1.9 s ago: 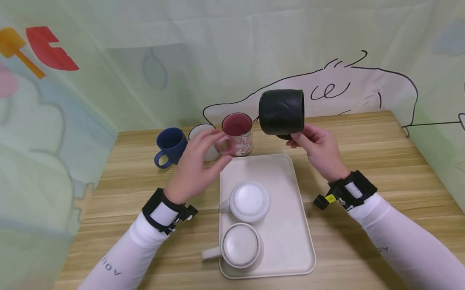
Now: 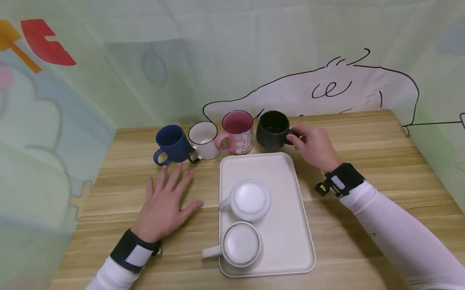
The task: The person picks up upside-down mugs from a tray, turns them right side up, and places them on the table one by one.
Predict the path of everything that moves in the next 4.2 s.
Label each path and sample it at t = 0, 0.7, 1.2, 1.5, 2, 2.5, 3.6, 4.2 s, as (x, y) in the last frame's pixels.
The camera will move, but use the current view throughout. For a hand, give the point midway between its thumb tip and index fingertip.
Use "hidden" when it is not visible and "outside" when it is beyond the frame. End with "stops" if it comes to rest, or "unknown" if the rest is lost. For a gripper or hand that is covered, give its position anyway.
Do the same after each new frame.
left hand: (190, 186) (188, 187) (186, 187) (187, 187) (189, 185) (200, 184) (223, 201) (223, 198)
right hand: (278, 136) (276, 138) (276, 139) (276, 140) (278, 138) (286, 137) (302, 174) (306, 185)

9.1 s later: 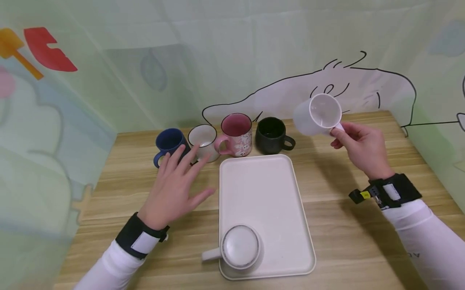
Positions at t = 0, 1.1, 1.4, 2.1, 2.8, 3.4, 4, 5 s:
short smooth white mug: (318, 115) (309, 130) stops
left hand: (203, 173) (194, 192) stops
right hand: (322, 129) (310, 138) (309, 140) (310, 140) (313, 138) (318, 136) (308, 169) (299, 203)

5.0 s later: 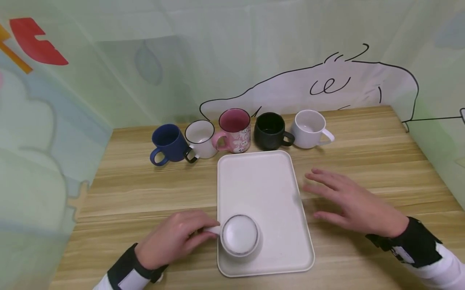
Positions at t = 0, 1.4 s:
tall ribbed white mug: (240, 238) (248, 162)
left hand: (210, 232) (211, 171)
right hand: (298, 201) (279, 183)

